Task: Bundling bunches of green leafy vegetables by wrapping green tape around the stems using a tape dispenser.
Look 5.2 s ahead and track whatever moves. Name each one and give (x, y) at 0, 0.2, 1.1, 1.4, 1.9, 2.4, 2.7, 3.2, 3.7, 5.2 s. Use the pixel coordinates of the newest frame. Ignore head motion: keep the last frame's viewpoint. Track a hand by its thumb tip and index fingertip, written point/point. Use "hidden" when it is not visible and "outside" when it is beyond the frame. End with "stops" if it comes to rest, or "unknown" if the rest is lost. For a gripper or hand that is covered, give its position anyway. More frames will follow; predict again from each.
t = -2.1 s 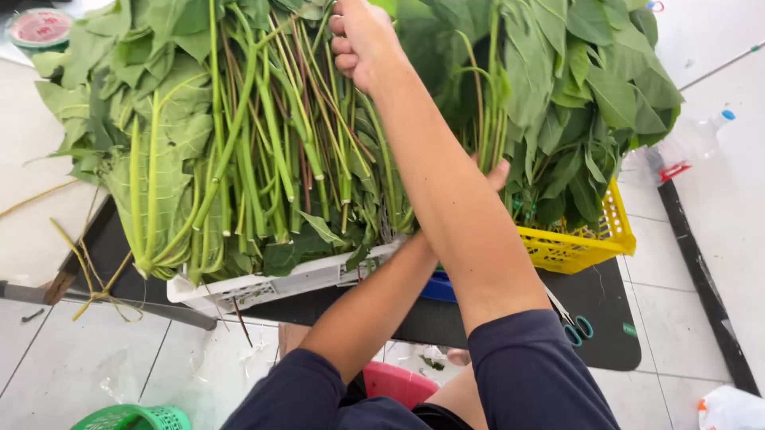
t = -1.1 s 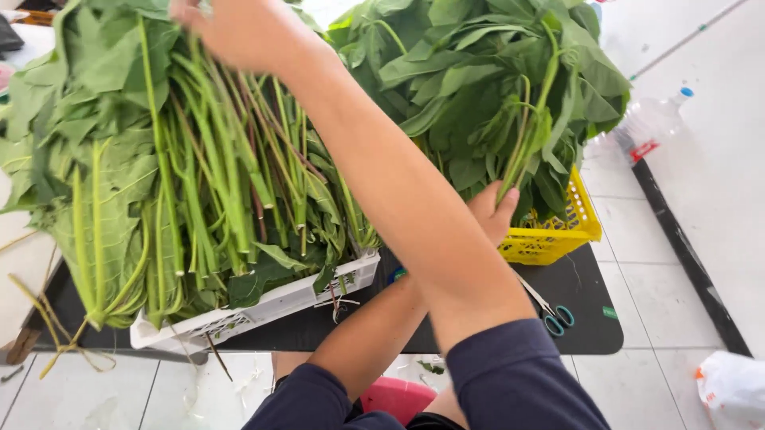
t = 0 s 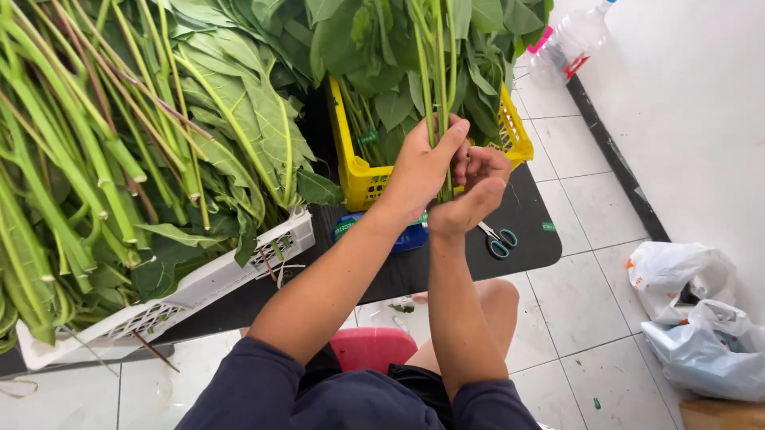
bunch of leafy green stems: (436, 60) (439, 68) (433, 40) (429, 50) (432, 64) (431, 73) (430, 76) (431, 73) (429, 77) (433, 63)
strip of green printed tape: hidden hidden (398, 226) (402, 222) (425, 222) (441, 218) (444, 217) (443, 219) (436, 223) (468, 218)
left hand: (464, 120)/(467, 130) (460, 136)/(463, 146) (427, 123)/(415, 119) (427, 121)/(416, 117) (430, 118)/(419, 118) (430, 120)/(425, 127) (435, 121)/(429, 129) (435, 120)/(426, 126) (434, 120)/(422, 117) (433, 117)/(427, 130)
right hand: (495, 177)/(465, 150) (477, 167)/(451, 147) (409, 222)/(413, 221) (416, 216)/(421, 222) (455, 215)/(455, 218) (471, 214)/(472, 215) (473, 212)/(479, 217) (466, 216)/(471, 218) (441, 223)/(465, 223) (474, 218)/(486, 219)

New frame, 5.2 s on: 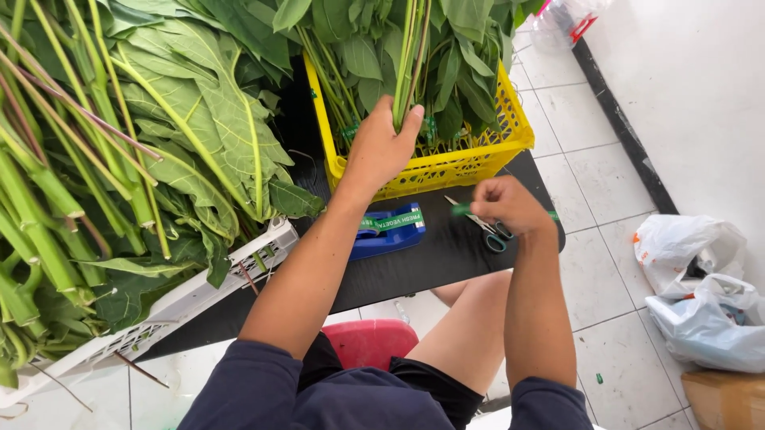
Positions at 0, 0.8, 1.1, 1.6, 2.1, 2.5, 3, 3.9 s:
bunch of leafy green stems: (414, 42) (405, 33) (405, 26) (408, 26) (423, 17) (420, 11) (423, 11) (431, 14)
strip of green printed tape: (461, 210) (376, 93) (385, 101) (395, 122) (408, 117) (408, 110) (409, 114) (403, 117)
left hand: (415, 106)/(410, 119) (330, 99)/(410, 125) (337, 95)/(413, 116) (381, 96)/(414, 145) (402, 100)/(400, 80) (386, 95)/(397, 76) (395, 98)/(406, 75) (394, 101)/(393, 109)
right hand: (467, 210)/(481, 211) (396, 100)/(403, 106) (414, 110)/(412, 111) (417, 130)/(416, 129) (427, 130)/(428, 127) (421, 121)/(423, 117) (421, 124)/(420, 104) (409, 125)/(404, 89)

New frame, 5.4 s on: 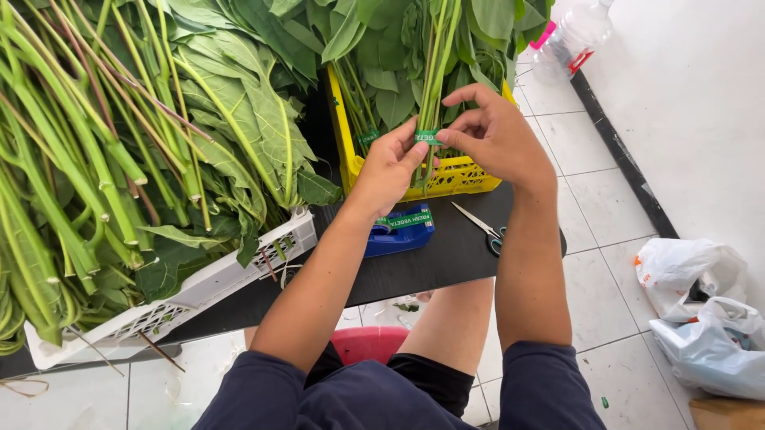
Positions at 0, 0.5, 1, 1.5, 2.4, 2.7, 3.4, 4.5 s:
bunch of leafy green stems: (441, 54) (443, 54) (495, 41) (473, 50) (469, 52) (479, 42) (477, 26) (481, 40)
strip of green printed tape: (427, 137) (416, 143) (445, 117) hidden hidden hidden hidden hidden
left hand: (426, 141)/(424, 113) (433, 135)/(441, 134) (463, 115)/(417, 102) (418, 111)/(346, 74) (399, 141)/(397, 59) (396, 115)/(402, 68) (409, 108)/(404, 42) (24, 164)/(4, 175)
right hand: (439, 139)/(442, 103) (425, 141)/(441, 114) (450, 114)/(448, 77) (436, 121)/(445, 108) (438, 107)/(441, 116) (457, 90)/(458, 73) (425, 102)/(420, 76) (440, 81)/(444, 118)

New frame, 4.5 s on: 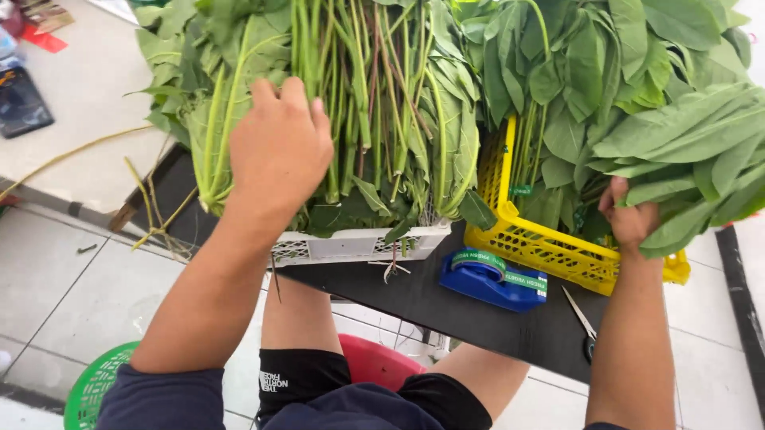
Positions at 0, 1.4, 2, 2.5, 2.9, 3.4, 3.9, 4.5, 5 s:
bunch of leafy green stems: (681, 155) (693, 155) (715, 175) stops
bunch of leafy green stems: hidden hidden hidden (441, 41) (557, 24) outside (627, 105) (644, 109) (618, 122)
left hand: (318, 102)/(297, 104) (320, 58)/(319, 64) (346, 108)/(314, 84) (310, 79)/(293, 93) (315, 54)/(291, 98) (370, 51)/(370, 71) (585, 191)/(586, 150) (619, 174)/(622, 171) (617, 191)/(620, 195)
right hand: (619, 174)/(604, 208) (621, 183)/(595, 205) (429, 130)/(456, 125) (432, 89)/(436, 98) (548, 38)/(532, 45) (719, 119)/(681, 140) (589, 187)/(568, 170) (613, 275)/(611, 210) (656, 265)/(628, 222)

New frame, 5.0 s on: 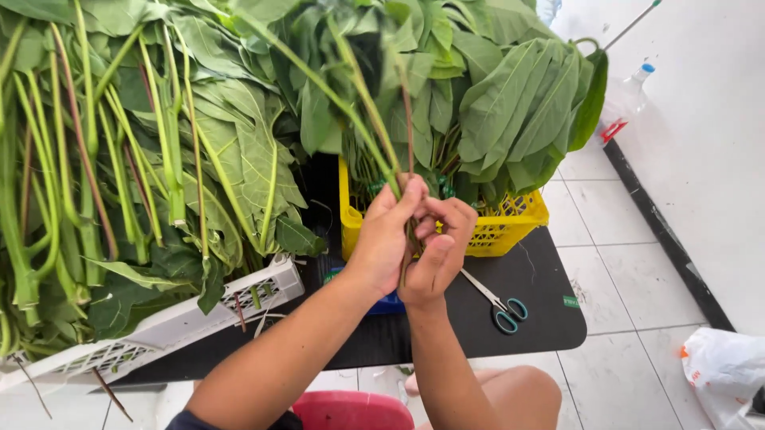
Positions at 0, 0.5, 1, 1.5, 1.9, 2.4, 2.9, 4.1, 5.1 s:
bunch of leafy green stems: (373, 102) (384, 90) (430, 131) (442, 99) (439, 102) (437, 105) (441, 98) (421, 95) (407, 92)
strip of green printed tape: hidden hidden (403, 280) (384, 289) (391, 282) stops
left hand: (411, 172)/(420, 173) (420, 156)/(432, 163) (406, 176)/(397, 187) (405, 143)/(418, 164) (401, 149)/(418, 166) (400, 157)/(405, 177) (397, 163)/(402, 178) (381, 160)/(396, 169) (401, 145)/(418, 167)
right hand: (460, 241)/(432, 200) (467, 237)/(446, 190) (432, 274)/(426, 258) (395, 281)/(398, 284) (389, 241)/(387, 244) (107, 163)/(162, 169) (111, 184)/(143, 168) unknown

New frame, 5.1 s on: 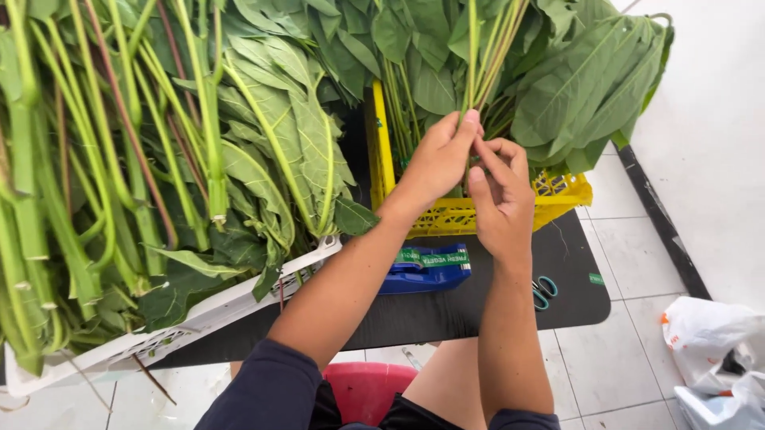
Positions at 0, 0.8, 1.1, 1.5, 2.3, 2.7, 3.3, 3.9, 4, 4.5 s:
bunch of leafy green stems: (488, 54) (484, 71) (477, 84) (488, 82) (487, 102) (493, 113) (487, 117) (486, 116) (487, 115) (503, 100)
strip of green printed tape: (445, 259) (445, 259) (445, 259) (432, 259) (472, 251) (488, 255) (471, 259) (478, 263) (482, 258) (551, 211)
left hand: (471, 113)/(483, 138) (471, 115)/(485, 137) (471, 116)/(476, 140) (477, 123)/(477, 147) (488, 124)/(475, 153) (496, 133)/(479, 156) (489, 134)/(479, 155) (486, 136)/(476, 158) (486, 135)/(478, 158) (493, 145)/(497, 165)
right hand: (473, 168)/(480, 135) (464, 212)/(477, 198) (455, 253)/(449, 241) (444, 255)/(456, 266) (500, 248)/(535, 259) (518, 246)/(556, 259) (482, 258)/(524, 264) (478, 261)/(521, 269) (490, 261)/(529, 271) (564, 211)/(597, 211)

